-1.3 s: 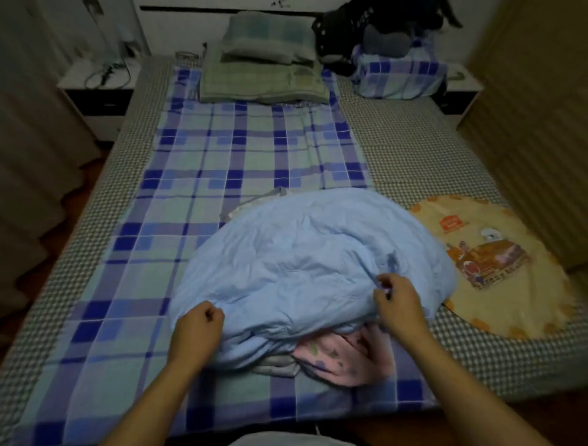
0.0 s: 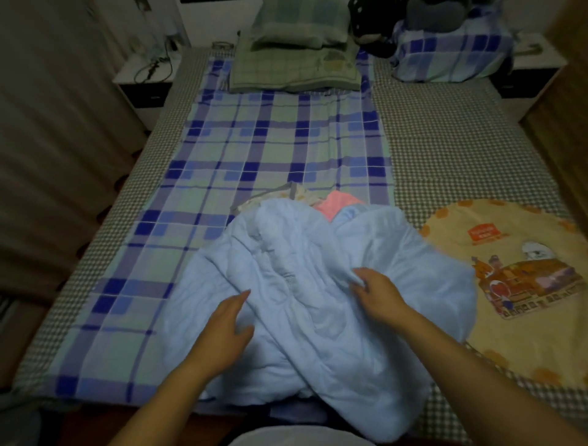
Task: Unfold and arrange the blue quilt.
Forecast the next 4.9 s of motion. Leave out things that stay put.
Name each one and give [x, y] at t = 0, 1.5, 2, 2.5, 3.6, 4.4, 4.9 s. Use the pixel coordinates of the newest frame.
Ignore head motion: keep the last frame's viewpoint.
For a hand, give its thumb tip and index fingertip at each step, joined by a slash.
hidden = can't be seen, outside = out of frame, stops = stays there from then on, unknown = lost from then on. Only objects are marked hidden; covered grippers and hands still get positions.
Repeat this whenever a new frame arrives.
light blue quilt: [314, 303] [315, 326] [316, 336] [324, 367] [339, 372] [335, 386] outside
left hand: [250, 325]/[247, 286] [263, 331]/[263, 319] [284, 291]/[289, 287] [239, 384]/[238, 374] [261, 397]/[271, 379] [76, 432]/[88, 404] outside/[223, 404]
right hand: [351, 286]/[345, 279] [416, 381]/[405, 366] [406, 317]/[403, 308] [479, 374]/[489, 357] [350, 399]/[341, 337] [395, 408]/[387, 379] outside

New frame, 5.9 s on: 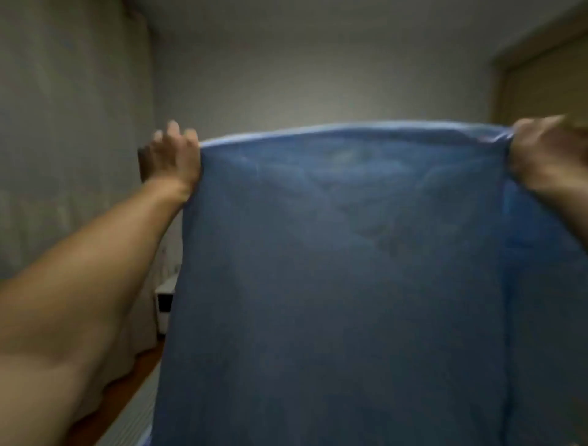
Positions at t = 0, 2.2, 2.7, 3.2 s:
light blue quilt: [354, 285] hidden [365, 375] outside

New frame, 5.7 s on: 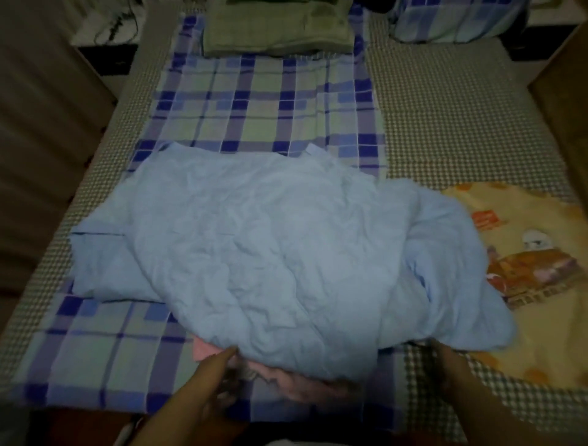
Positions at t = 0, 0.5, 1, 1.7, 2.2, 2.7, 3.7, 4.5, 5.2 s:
light blue quilt: [285, 253] [318, 246] [371, 100] [301, 166] [269, 161] [350, 203] [302, 379] [359, 349] outside
left hand: [242, 351]/[242, 368] [243, 290]/[247, 278] [319, 127]/[292, 87] [274, 286]/[277, 278] [294, 256]/[292, 242] [248, 135]/[259, 157] outside outside [247, 46]/[214, 91]

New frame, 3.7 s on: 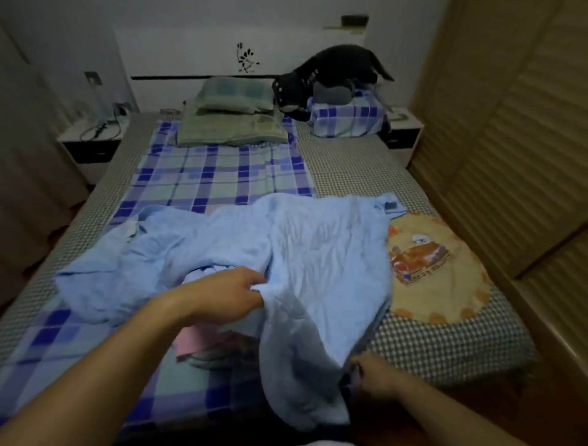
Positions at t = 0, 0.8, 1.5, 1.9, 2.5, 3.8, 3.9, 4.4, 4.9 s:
light blue quilt: [271, 257] [299, 241] [357, 125] [333, 221] [332, 261] [272, 263] [237, 268] [159, 266] [144, 265]
left hand: [276, 290]/[265, 297] [304, 267]/[299, 268] [251, 94]/[240, 106] [292, 311]/[283, 304] [294, 355]/[304, 339] [218, 315]/[201, 312] [162, 349]/[154, 334] [152, 354]/[157, 309] [12, 334]/[22, 330]
right hand: [349, 391]/[342, 373] [384, 309]/[383, 314] outside [521, 262]/[521, 253] [516, 338]/[508, 322] [208, 343]/[206, 283] [201, 312]/[193, 289] [139, 276]/[140, 295] [177, 274]/[156, 269]

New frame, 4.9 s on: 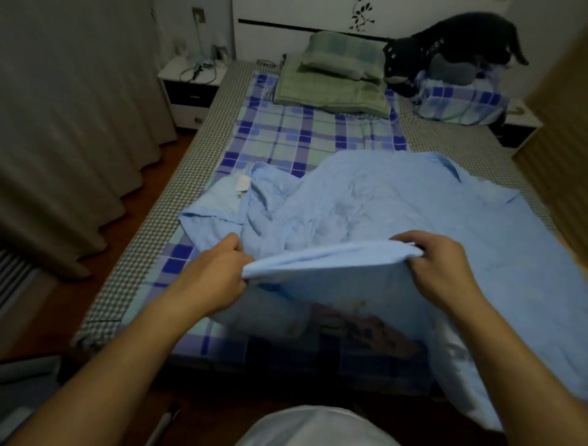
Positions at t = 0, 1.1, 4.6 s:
light blue quilt: [381, 239] [294, 109] [247, 239]
left hand: [244, 274]/[249, 272] outside [125, 289]/[118, 295]
right hand: [412, 256]/[388, 246] [492, 148]/[482, 155] [265, 251]/[271, 242]

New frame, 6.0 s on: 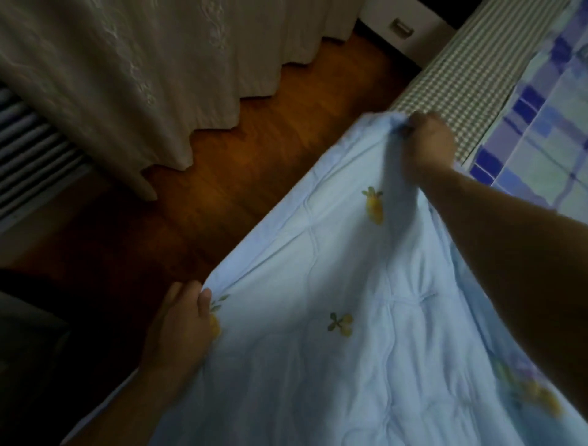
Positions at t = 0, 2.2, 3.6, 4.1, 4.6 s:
light blue quilt: [354, 322] [507, 362] hidden hidden hidden
left hand: [206, 298]/[203, 309] [432, 225]/[428, 217] unknown
right hand: [407, 129]/[407, 128] outside unknown

